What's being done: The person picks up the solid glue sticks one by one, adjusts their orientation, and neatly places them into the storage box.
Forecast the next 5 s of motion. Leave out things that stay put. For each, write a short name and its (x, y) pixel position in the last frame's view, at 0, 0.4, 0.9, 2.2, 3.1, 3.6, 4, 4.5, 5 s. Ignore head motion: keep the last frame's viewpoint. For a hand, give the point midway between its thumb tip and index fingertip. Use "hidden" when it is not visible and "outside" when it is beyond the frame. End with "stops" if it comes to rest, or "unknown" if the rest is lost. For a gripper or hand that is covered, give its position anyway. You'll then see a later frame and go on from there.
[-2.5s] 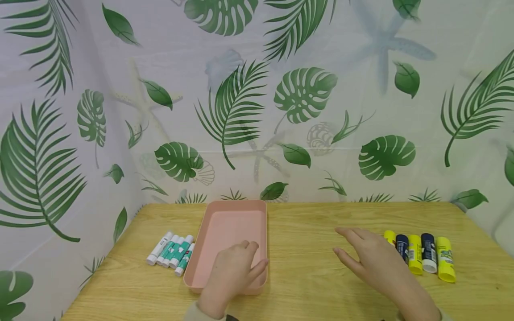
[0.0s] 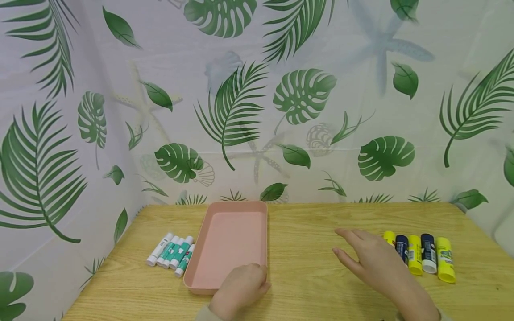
pink plastic tray: (230, 246) (232, 245) (237, 244) (248, 241) (260, 240) (262, 240) (267, 240) (272, 240) (276, 243)
right hand: (334, 234) (334, 234) (336, 236) (342, 238) (341, 239) (341, 240) (340, 242) (339, 244) (337, 246)

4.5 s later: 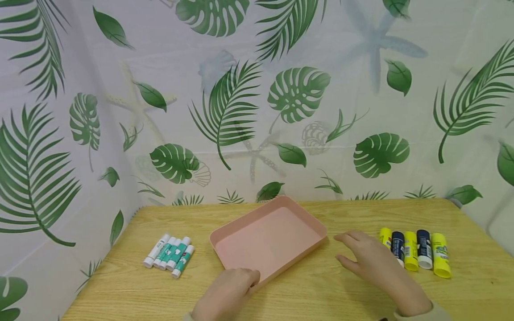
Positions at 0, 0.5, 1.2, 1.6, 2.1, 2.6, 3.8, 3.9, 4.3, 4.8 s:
pink plastic tray: (268, 239) (272, 242) (277, 245) (280, 246) (282, 247) (284, 248) stops
left hand: (263, 278) (259, 278) (253, 277) (253, 277) (251, 276) stops
right hand: (336, 241) (334, 243) (330, 248) (329, 250) (328, 253) (329, 259) (328, 270) stops

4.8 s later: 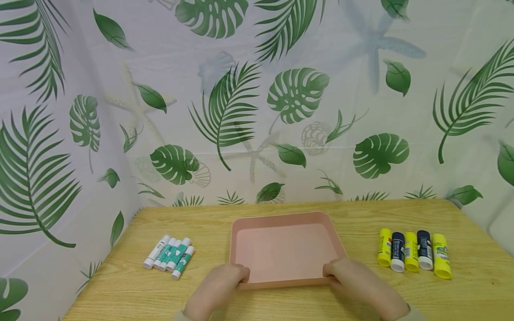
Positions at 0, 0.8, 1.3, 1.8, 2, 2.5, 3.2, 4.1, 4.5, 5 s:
left hand: (248, 274) (251, 274) (251, 273) (251, 273) (251, 272) (252, 272) (258, 272) (264, 265) (266, 258) (267, 261)

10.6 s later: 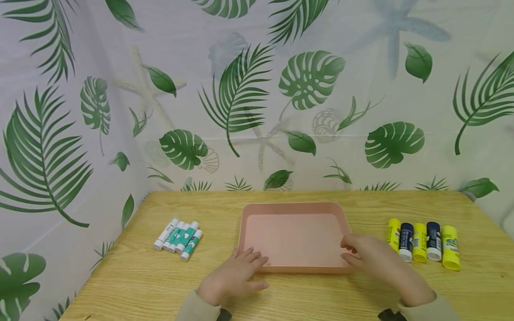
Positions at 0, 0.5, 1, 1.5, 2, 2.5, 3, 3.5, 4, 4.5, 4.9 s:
right hand: (341, 247) (350, 241) (358, 232) (365, 225) (372, 222) (378, 222) (383, 222) (386, 222) (388, 223) (388, 229) (387, 229)

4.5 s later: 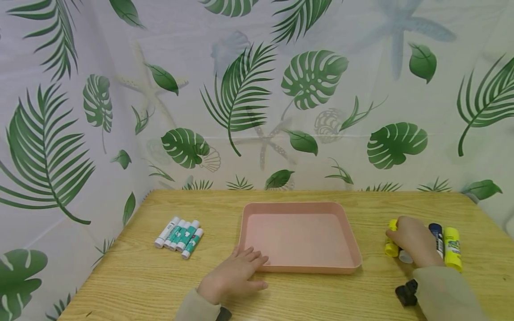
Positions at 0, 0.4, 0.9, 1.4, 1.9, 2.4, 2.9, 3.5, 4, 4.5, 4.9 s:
yellow glue stick: (393, 238) (389, 236) (386, 235) (386, 235) (385, 235) (384, 235) (386, 231) (380, 226) (378, 218) (372, 214) (364, 214)
right hand: (389, 230) (388, 231) (384, 230) (381, 231) (380, 229) (380, 229) (381, 227) (376, 219) (375, 213) (371, 209) (362, 207)

